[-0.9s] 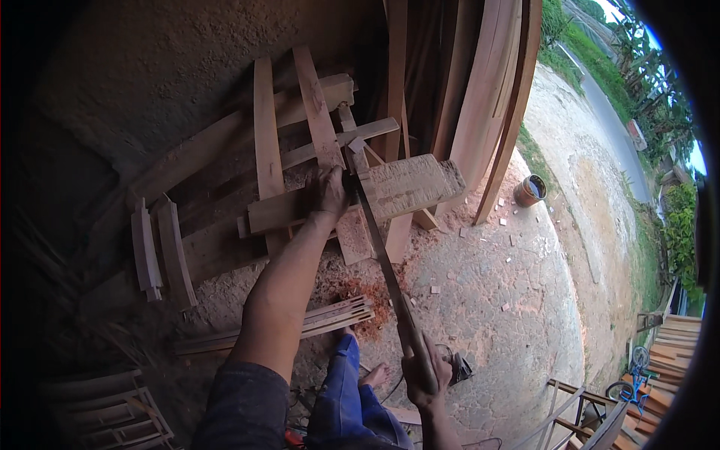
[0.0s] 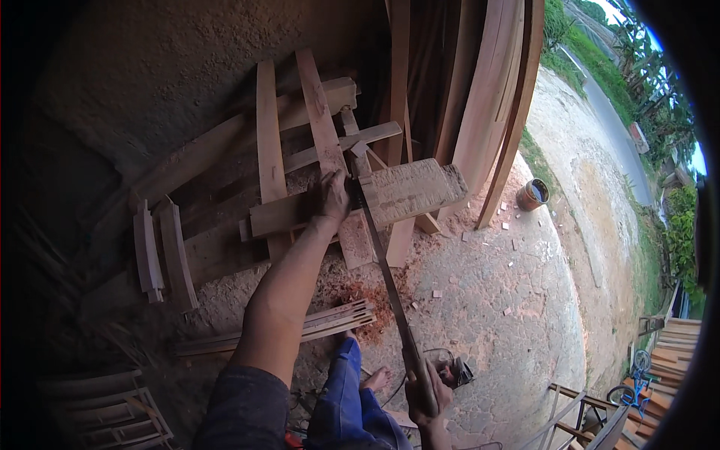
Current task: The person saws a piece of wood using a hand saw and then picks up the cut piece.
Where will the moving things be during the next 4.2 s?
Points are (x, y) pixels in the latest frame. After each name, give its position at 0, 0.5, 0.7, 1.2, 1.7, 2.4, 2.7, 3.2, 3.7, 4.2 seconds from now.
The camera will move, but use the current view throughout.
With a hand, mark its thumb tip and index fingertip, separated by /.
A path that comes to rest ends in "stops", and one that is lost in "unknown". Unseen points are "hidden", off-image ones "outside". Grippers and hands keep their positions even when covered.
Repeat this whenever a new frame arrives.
hand saw with wooden handle: (395, 299) (394, 298) (385, 240) (380, 210) (376, 204) (394, 303) (375, 212) (377, 232) (377, 240) (382, 260)
right hand: (406, 372)/(420, 349) (404, 370)/(417, 348) (395, 320)/(410, 294) (390, 297)/(406, 269) (385, 284)/(402, 255) (404, 373)/(414, 358) (388, 298)/(401, 271) (392, 320)/(405, 296) (390, 320)/(406, 294) (389, 337)/(406, 313)

